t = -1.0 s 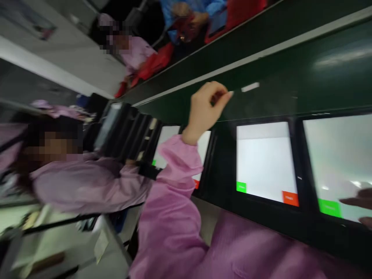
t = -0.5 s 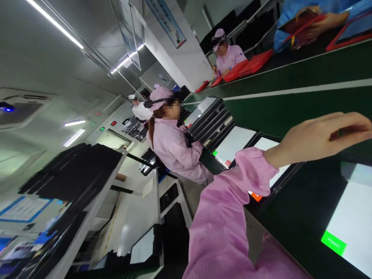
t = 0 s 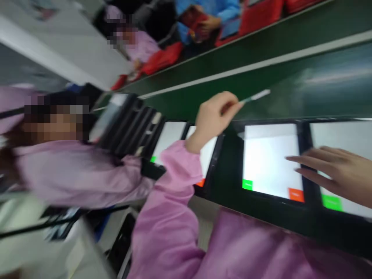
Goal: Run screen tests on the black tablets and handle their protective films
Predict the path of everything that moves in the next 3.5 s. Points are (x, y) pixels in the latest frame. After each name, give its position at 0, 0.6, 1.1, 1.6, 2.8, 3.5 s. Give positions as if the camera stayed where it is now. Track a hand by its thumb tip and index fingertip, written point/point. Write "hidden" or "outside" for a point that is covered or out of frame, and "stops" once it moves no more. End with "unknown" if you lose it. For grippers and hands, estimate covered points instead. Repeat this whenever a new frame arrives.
clear protective film: (276, 101) (276, 104) (263, 129) (247, 170) hidden hidden
left hand: (241, 105)/(239, 109) (239, 107)/(236, 111) (225, 141)/(219, 144) (250, 204)/(247, 206) (262, 233)/(269, 234) (242, 190)/(249, 181)

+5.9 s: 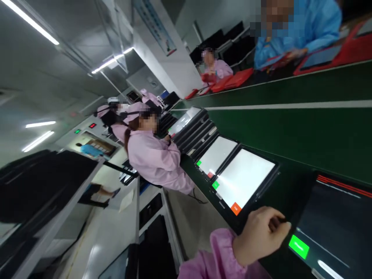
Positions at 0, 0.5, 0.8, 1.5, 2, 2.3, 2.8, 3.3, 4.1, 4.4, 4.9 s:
black tablet: (337, 229) (337, 229) (337, 229) (337, 229) (337, 229) (337, 229) (337, 229) (337, 229) (334, 238) (335, 237) (342, 236)
left hand: (293, 228)/(288, 224) (340, 214)/(309, 188) (325, 209)/(308, 187) (298, 236)/(286, 206) (351, 199)/(348, 186) (334, 203)/(330, 198) (338, 198)/(337, 193) (341, 198)/(335, 189) (320, 176)/(311, 164) (335, 190)/(316, 164) (351, 194)/(317, 161)

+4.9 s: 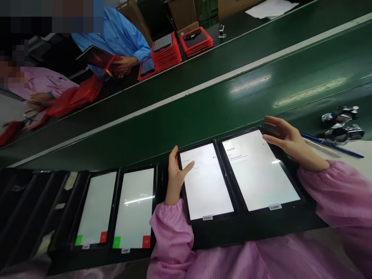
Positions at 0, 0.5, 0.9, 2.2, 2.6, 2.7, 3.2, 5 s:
black tablet: (205, 181) (204, 164) (190, 113) (209, 106) stops
black tablet: (260, 170) (250, 153) (225, 98) (248, 90) stops
black tablet: (135, 208) (135, 208) (135, 208) (241, 171) (272, 159) (272, 159) (272, 159) (254, 165)
black tablet: (96, 208) (96, 208) (96, 208) hidden hidden hidden (191, 180) (199, 178)
left hand: (191, 158)/(175, 146) (216, 194)/(214, 173) (189, 138)/(183, 122) unknown
right hand: (262, 137)/(262, 119) (267, 179)/(249, 171) (222, 124)/(225, 117) (251, 145)/(238, 160) (350, 138)/(343, 128) (349, 140)/(342, 130) (316, 122)/(302, 117) (264, 103)/(248, 122)

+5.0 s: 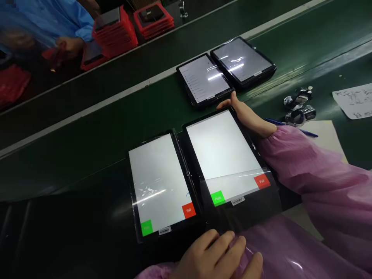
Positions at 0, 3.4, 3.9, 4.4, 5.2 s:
black tablet: (160, 184) (159, 160) (167, 183) stops
clear protective film: (239, 201) hidden hidden (213, 120) (209, 120)
left hand: (249, 255)/(258, 255) (112, 141)/(135, 147) unknown

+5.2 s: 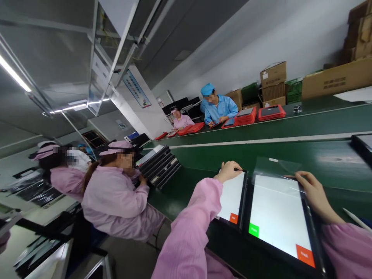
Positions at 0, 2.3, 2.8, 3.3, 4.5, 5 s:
black tablet: (232, 198) (232, 198) (232, 198) (232, 198) (227, 193) (225, 190)
clear protective film: hidden hidden hidden (216, 184) (228, 150) (227, 152)
right hand: (292, 167)/(295, 174) (250, 210)/(251, 224) (247, 180)/(250, 183) (219, 222)/(224, 234) (238, 148)/(237, 147) (235, 153)/(238, 153)

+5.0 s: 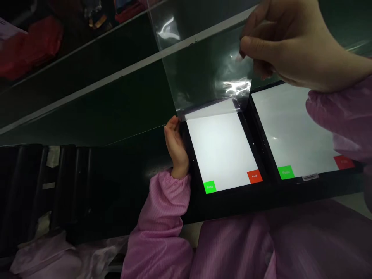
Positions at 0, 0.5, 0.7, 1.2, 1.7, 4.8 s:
black tablet: (299, 130) (299, 130) (299, 130) (299, 130) (287, 138) (310, 136)
black tablet: (222, 146) (222, 146) (222, 146) (226, 146) (223, 150) (237, 159)
left hand: (160, 126)/(177, 118) (192, 185)/(187, 163) (194, 180)/(179, 159) (206, 163)/(184, 147) (172, 103)/(181, 104) unknown

